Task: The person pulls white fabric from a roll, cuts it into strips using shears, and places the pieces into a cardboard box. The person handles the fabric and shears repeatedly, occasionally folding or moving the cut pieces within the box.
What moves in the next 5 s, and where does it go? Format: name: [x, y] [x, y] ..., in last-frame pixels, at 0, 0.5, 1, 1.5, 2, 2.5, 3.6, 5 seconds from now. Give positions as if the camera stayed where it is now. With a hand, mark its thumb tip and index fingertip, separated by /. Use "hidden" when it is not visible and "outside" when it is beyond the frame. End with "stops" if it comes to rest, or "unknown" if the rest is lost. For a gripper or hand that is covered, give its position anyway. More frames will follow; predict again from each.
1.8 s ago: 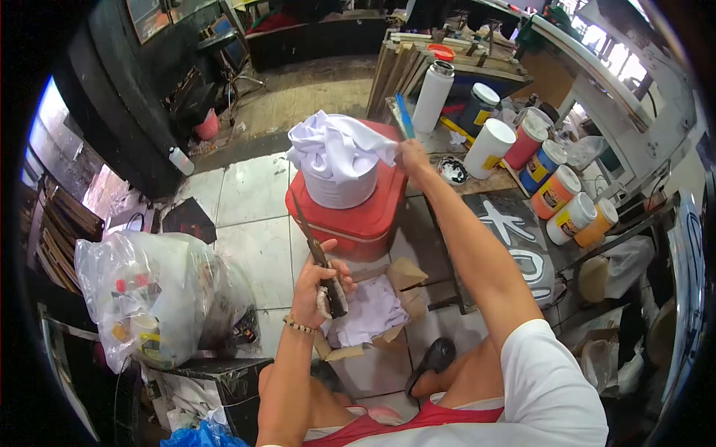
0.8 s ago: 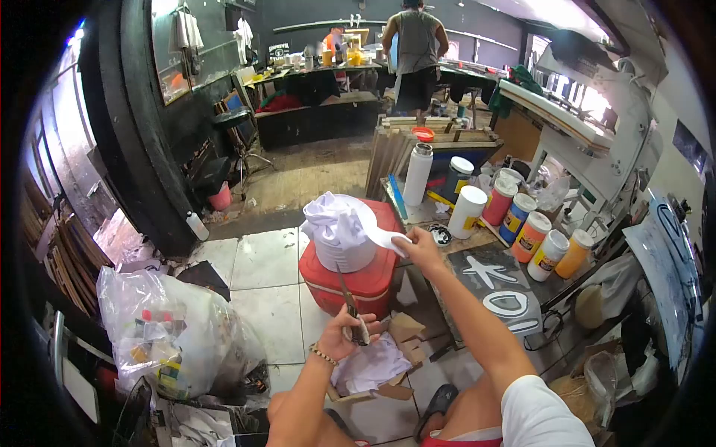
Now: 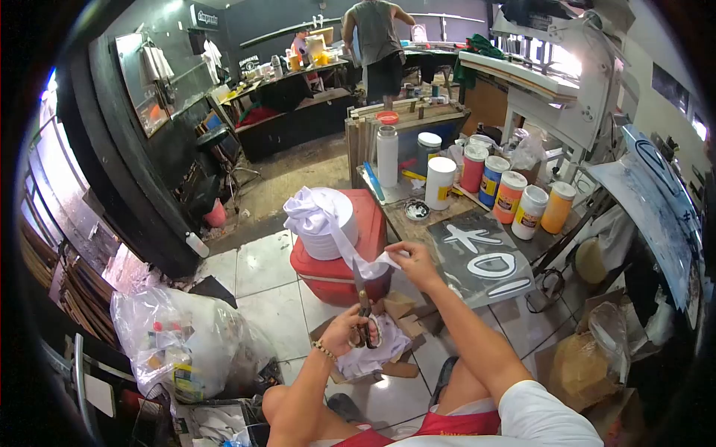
large metal shears: [364, 302] [351, 285] [384, 318] [385, 310] [380, 312] [387, 312] [376, 321] [381, 312]
long white fabric strip: [340, 239] [341, 241] [356, 247] [359, 256] [362, 257] [362, 255] [356, 263] [365, 263]
left hand: [366, 317]/[369, 308] [340, 311]/[347, 285] [386, 351]/[386, 324] [391, 339]/[393, 302] [378, 343]/[380, 311] [384, 351]/[388, 320] [382, 347]/[382, 310] [383, 342]/[387, 309]
right hand: [389, 253]/[387, 248] [407, 243]/[408, 239] [435, 239]/[433, 231] [422, 276]/[418, 262] [405, 281]/[403, 274] [405, 281]/[394, 277] [389, 293]/[377, 289] [421, 287]/[412, 262]

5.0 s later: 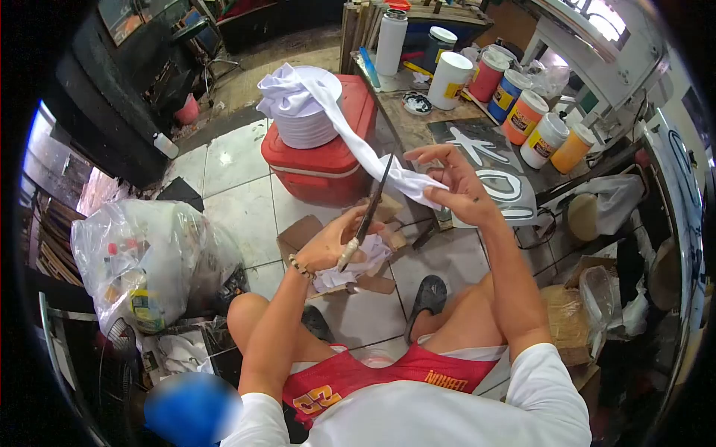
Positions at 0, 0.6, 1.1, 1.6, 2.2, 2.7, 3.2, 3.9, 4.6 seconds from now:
large metal shears: [368, 217] [367, 216] [371, 225] [371, 229] [367, 221] [332, 194] [287, 177] [376, 218] [366, 207]
long white fabric strip: [356, 148] [365, 141] [367, 139] [351, 141] [348, 137] [351, 143] [331, 146] [368, 130] [358, 142]
left hand: [369, 258]/[375, 214] [362, 257]/[369, 216] [365, 278]/[378, 218] [368, 289]/[382, 219] [366, 265]/[376, 225] [347, 239]/[341, 196] [309, 223]/[303, 180] [374, 261]/[384, 217] [360, 255]/[370, 206]
right hand: [428, 190]/[422, 155] [400, 182]/[398, 174] [402, 205]/[394, 197] [401, 207]/[379, 196] [397, 184]/[386, 179] [379, 211]/[378, 202] [348, 206]/[358, 190] [426, 183]/[430, 152] [427, 198]/[421, 152]

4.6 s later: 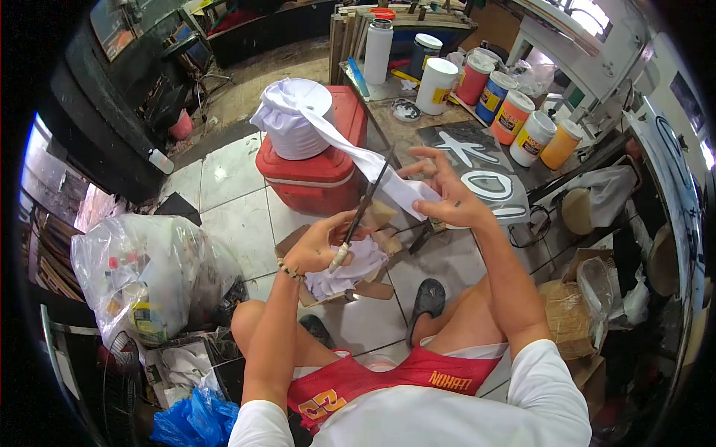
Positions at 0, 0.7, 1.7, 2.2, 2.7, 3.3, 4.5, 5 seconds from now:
large metal shears: [360, 212] [375, 221] [339, 194] [276, 179] [320, 209] [275, 192] [362, 220] [393, 237]
long white fabric strip: [349, 150] [339, 151] [335, 153] [315, 159] [298, 171] [305, 165] [320, 161] [334, 177]
left hand: [356, 259]/[364, 211] [370, 273]/[381, 228] [357, 250]/[356, 201] [309, 213]/[293, 179] [339, 220]/[327, 215] [293, 197]/[291, 188] [371, 256]/[363, 215] [394, 276]/[399, 237]
right hand: [418, 200]/[410, 156] [403, 183]/[384, 167] [385, 202]/[376, 193] [354, 236]/[360, 205] [346, 248]/[349, 234] [389, 206]/[372, 203] [430, 171]/[428, 163] [431, 167]/[429, 158]

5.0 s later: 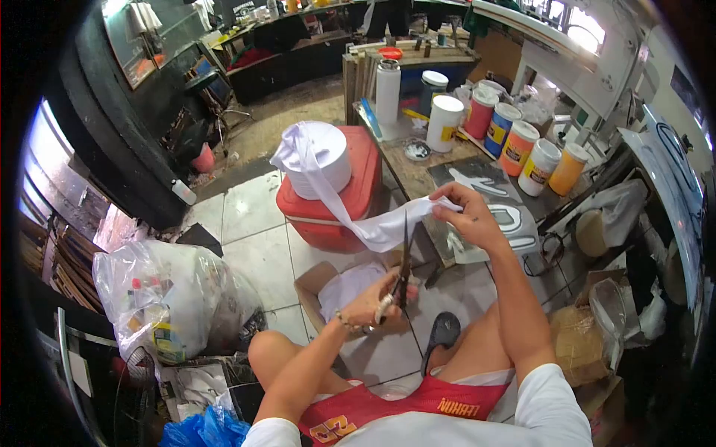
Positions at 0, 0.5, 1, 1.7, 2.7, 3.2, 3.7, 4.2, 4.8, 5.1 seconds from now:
large metal shears: [403, 273] [385, 258] [394, 260] [390, 267] [383, 255] [380, 265] [352, 268] [297, 225] [331, 236] [398, 275]
long white fabric strip: [347, 219] [342, 221] [344, 218] [335, 213] [342, 202] [333, 217] [329, 214] [322, 224] [324, 211] [345, 213]
left hand: [402, 309]/[409, 273] [391, 294]/[394, 261] [395, 300]/[397, 271] [394, 308]/[398, 261] [379, 270]/[391, 262] [384, 297]/[387, 266] [364, 281]/[360, 248] [318, 257]/[305, 229] [344, 271]/[336, 239] [386, 323]/[406, 283]
right hand: [436, 207]/[433, 199] [431, 231]/[424, 207] [413, 225]/[415, 224] [405, 233]/[411, 235] [398, 226]/[396, 225] [392, 230]/[389, 233] [390, 240]/[391, 238] [359, 245]/[367, 226] [395, 228]/[394, 221] [430, 194]/[431, 190]

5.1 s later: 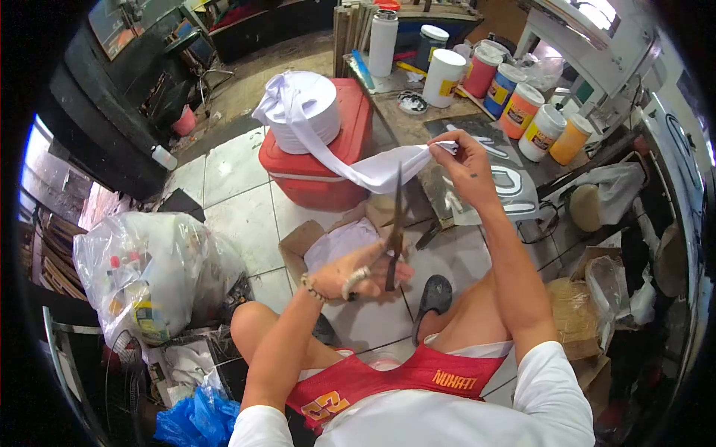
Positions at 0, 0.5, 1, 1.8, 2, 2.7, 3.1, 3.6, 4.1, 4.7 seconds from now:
large metal shears: [395, 237] [378, 215] [381, 225] [390, 229] [388, 226] [379, 228] [375, 221] [315, 188] [390, 256] [379, 220]
long white fabric strip: [336, 165] [330, 182] [337, 173] [346, 154] [342, 150] [334, 159] [333, 165] [329, 166] [345, 151] [339, 166]
left hand: [382, 292]/[403, 246] [378, 263]/[387, 220] [383, 273]/[387, 223] [387, 277]/[395, 241] [388, 277]/[393, 234] [382, 268]/[386, 229] [381, 261]/[378, 223] [337, 228]/[326, 189] [389, 280]/[402, 241] [378, 268]/[386, 215]
right hand: [433, 147]/[434, 143] [440, 198]/[441, 186] [413, 180]/[404, 185] [423, 184]/[404, 171] [412, 182]/[397, 178] [394, 198]/[387, 199] [391, 205]/[390, 198] [354, 204]/[362, 196] [443, 141]/[455, 126] [427, 186]/[426, 159]

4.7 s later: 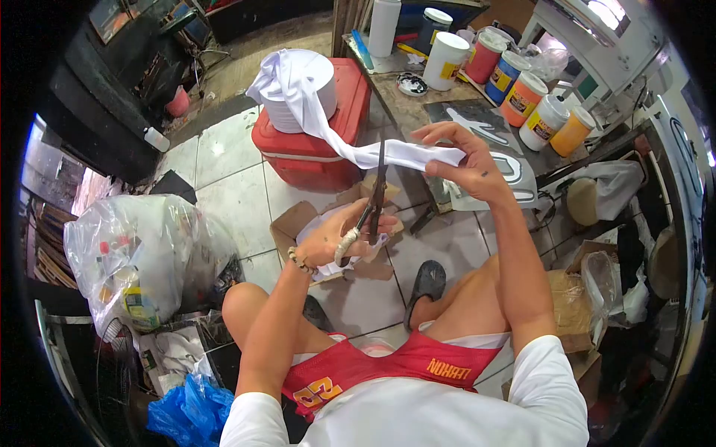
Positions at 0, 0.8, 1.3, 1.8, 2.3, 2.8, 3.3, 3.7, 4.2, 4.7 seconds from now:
large metal shears: [376, 201] [382, 201] [377, 200] [378, 182] [366, 203] [295, 159] [370, 213] [372, 203] [378, 199] [384, 195]
long white fabric strip: [336, 143] [345, 128] [341, 116] [338, 116] [330, 123] [325, 134] [338, 116] [339, 134] [341, 129] [336, 117]
left hand: [374, 252]/[383, 197] [377, 256]/[387, 212] [381, 261]/[387, 201] [377, 251]/[383, 206] [375, 245]/[375, 194] [325, 204]/[313, 169] [366, 253]/[371, 218] [376, 239]/[379, 200] [379, 243]/[382, 210] [384, 251]/[385, 210]
right hand: [428, 167]/[428, 140] [414, 158]/[407, 157] [395, 170]/[388, 168] [394, 170]/[389, 166] [386, 177]/[376, 173] [345, 207]/[349, 187] [425, 126]/[436, 119] [430, 166]/[429, 138] [408, 163]/[404, 169] [416, 153]/[393, 132]

